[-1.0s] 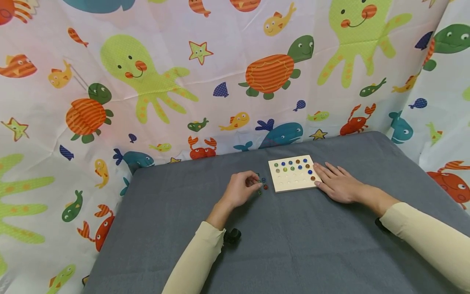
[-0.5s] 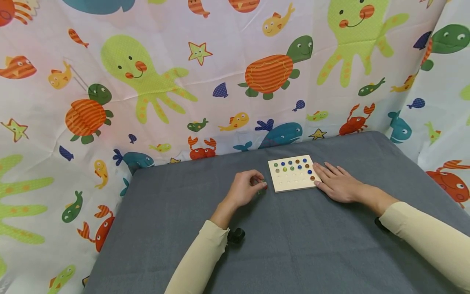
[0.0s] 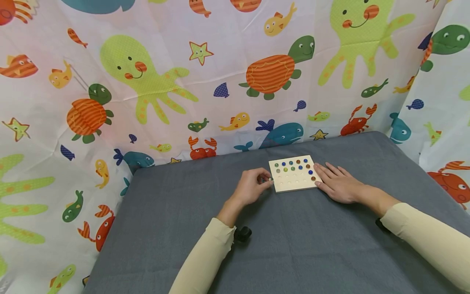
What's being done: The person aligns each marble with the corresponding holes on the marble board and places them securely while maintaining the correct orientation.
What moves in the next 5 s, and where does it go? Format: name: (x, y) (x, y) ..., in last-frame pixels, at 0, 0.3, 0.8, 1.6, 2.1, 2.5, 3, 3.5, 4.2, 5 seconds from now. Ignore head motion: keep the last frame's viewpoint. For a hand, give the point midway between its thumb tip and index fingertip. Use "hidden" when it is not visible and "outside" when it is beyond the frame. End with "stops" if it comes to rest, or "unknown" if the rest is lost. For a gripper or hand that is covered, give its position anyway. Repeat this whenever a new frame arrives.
green glass marble: (272, 180) (277, 179) (283, 177) (294, 175) (302, 174) stops
left hand: (274, 179) (279, 179) (286, 177) (296, 174) (303, 173) (304, 172) (304, 173) (303, 173) (297, 177) (264, 183)

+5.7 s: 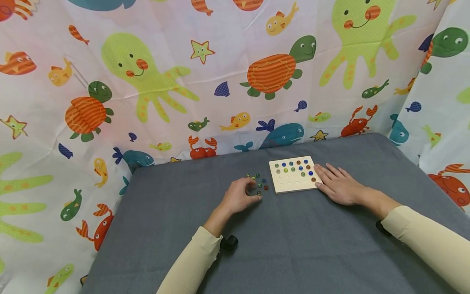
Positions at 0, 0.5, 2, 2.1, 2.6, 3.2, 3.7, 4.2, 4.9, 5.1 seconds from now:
green glass marble: (259, 193) (259, 193) (261, 195) (261, 195) (264, 193) (271, 190) (276, 186) (284, 183) (296, 181) (298, 180)
left hand: (261, 190) (262, 192) (263, 193) (263, 192) (267, 191) (272, 188) (278, 186) (286, 183) (298, 180) (299, 179)

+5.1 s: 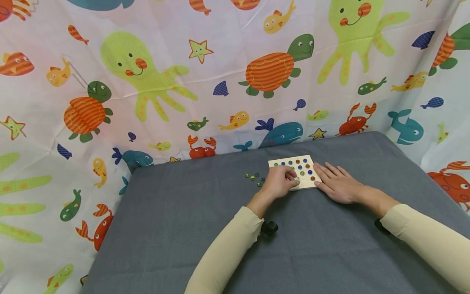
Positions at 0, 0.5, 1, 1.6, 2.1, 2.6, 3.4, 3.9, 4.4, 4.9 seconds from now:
left hand: (299, 179) (303, 177) (305, 178) (305, 177) (306, 178) (306, 179) (303, 179) (295, 179) (279, 180) (262, 184)

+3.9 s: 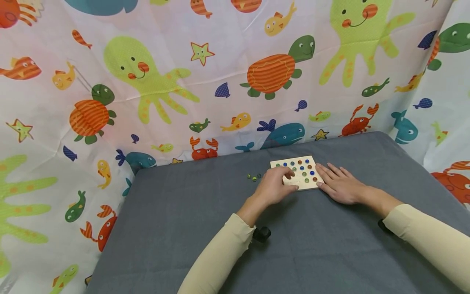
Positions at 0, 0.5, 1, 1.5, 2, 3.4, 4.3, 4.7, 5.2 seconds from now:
green glass marble: (261, 185) (261, 185) (261, 185) (261, 185) (261, 184) (261, 185) (261, 184) (264, 182) (271, 180)
left hand: (297, 180) (280, 181) (264, 185) (261, 185) (263, 183) (262, 185) (262, 183) (266, 181) (272, 179)

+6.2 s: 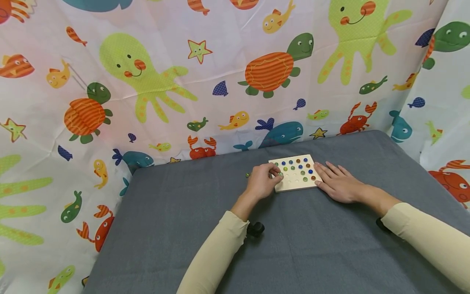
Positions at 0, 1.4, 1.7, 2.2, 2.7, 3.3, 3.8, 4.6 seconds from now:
green glass marble: (281, 175) (294, 173) stops
left hand: (283, 175) (295, 173) (296, 174) (296, 173) (296, 172) (295, 174) (280, 179) (253, 180)

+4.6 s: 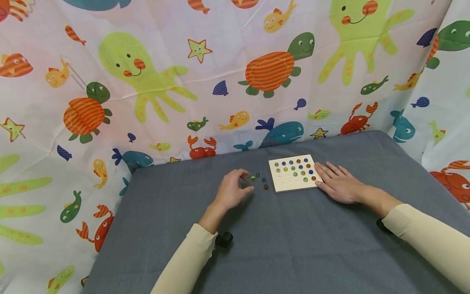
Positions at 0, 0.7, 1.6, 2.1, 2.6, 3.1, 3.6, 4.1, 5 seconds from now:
yellow-green glass marble: (248, 176) (248, 176) (248, 176) (246, 178) (249, 178) (257, 178) (265, 177) (272, 178) (291, 179)
left hand: (253, 181) (248, 176) (249, 176) (248, 177) (251, 178) (259, 177) (267, 176) (275, 177) (292, 179)

